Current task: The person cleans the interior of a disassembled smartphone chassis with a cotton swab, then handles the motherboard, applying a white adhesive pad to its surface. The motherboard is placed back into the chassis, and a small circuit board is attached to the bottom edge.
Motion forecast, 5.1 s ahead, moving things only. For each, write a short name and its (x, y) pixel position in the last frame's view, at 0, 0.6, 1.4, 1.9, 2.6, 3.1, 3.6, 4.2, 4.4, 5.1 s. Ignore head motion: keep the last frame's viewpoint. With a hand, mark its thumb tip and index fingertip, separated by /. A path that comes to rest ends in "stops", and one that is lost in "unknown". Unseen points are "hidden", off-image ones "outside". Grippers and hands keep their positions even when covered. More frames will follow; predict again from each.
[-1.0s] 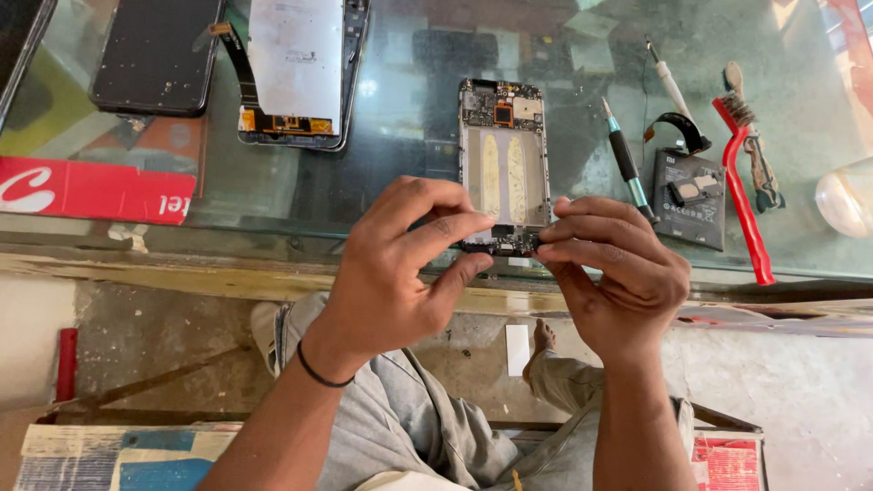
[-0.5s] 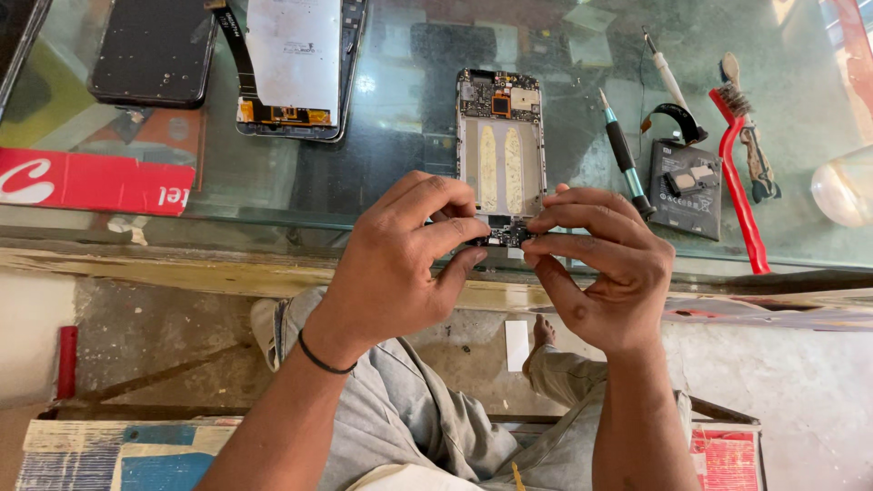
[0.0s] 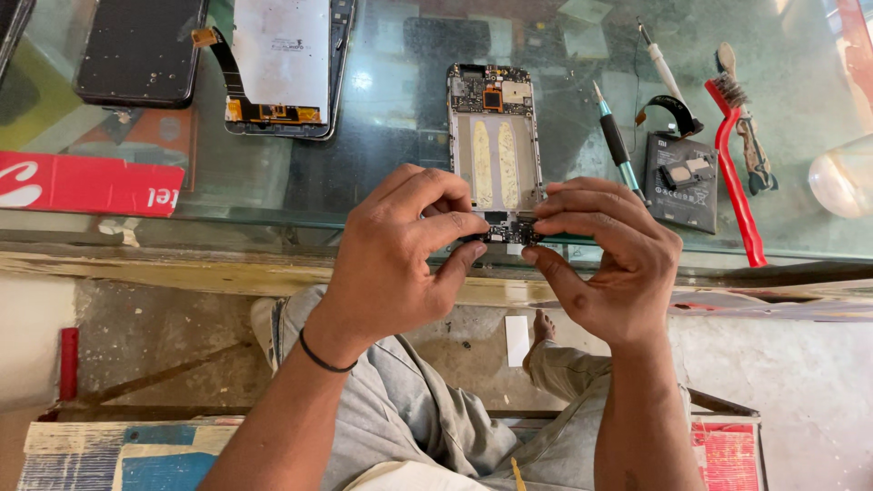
left hand: (475, 247)/(477, 229) (481, 248)/(478, 227) (479, 244)/(485, 231) (492, 252)/(492, 232) (487, 241)/(493, 231) (487, 239)/(490, 227) (488, 250)/(494, 235) (491, 235)/(490, 238) (488, 239)/(495, 237) (488, 245)/(495, 227)
right hand: (526, 248)/(543, 223) (527, 246)/(540, 221) (526, 244)/(535, 225) (529, 245)/(540, 227) (537, 244)/(548, 209) (529, 243)/(528, 218) stops

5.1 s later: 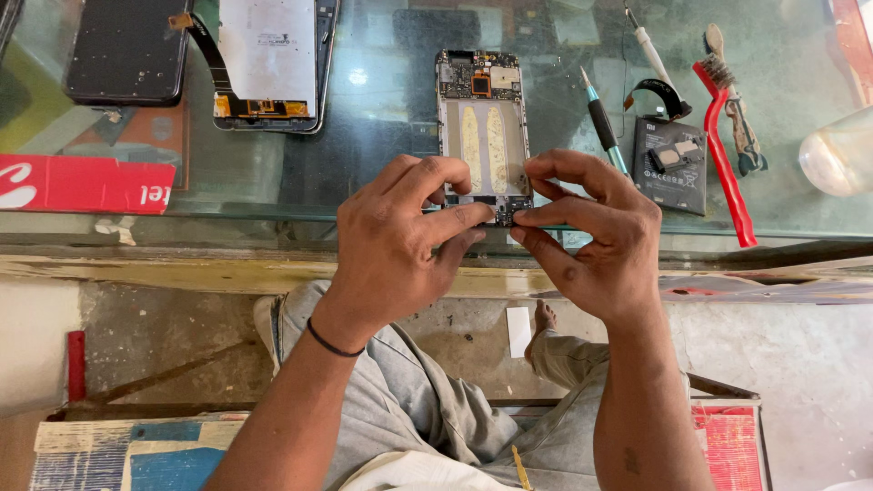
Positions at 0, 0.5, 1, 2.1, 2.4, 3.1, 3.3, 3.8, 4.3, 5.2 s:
left hand: (482, 233)/(488, 214) (482, 230)/(486, 215) (479, 227)/(482, 215) (466, 221)/(470, 224) (462, 224)/(468, 221) (474, 225)/(478, 207) (475, 224)/(478, 207) (483, 223)/(482, 209) (486, 226)/(490, 200) (462, 330)/(456, 325)
right hand: (518, 225)/(519, 206) (513, 226)/(532, 194) (512, 235)/(558, 181) (511, 221)/(519, 201) (511, 221)/(520, 201) (507, 225)/(530, 188) (505, 223)/(534, 184) (539, 240)/(567, 212) (504, 406)/(502, 396) (493, 392)/(496, 375)

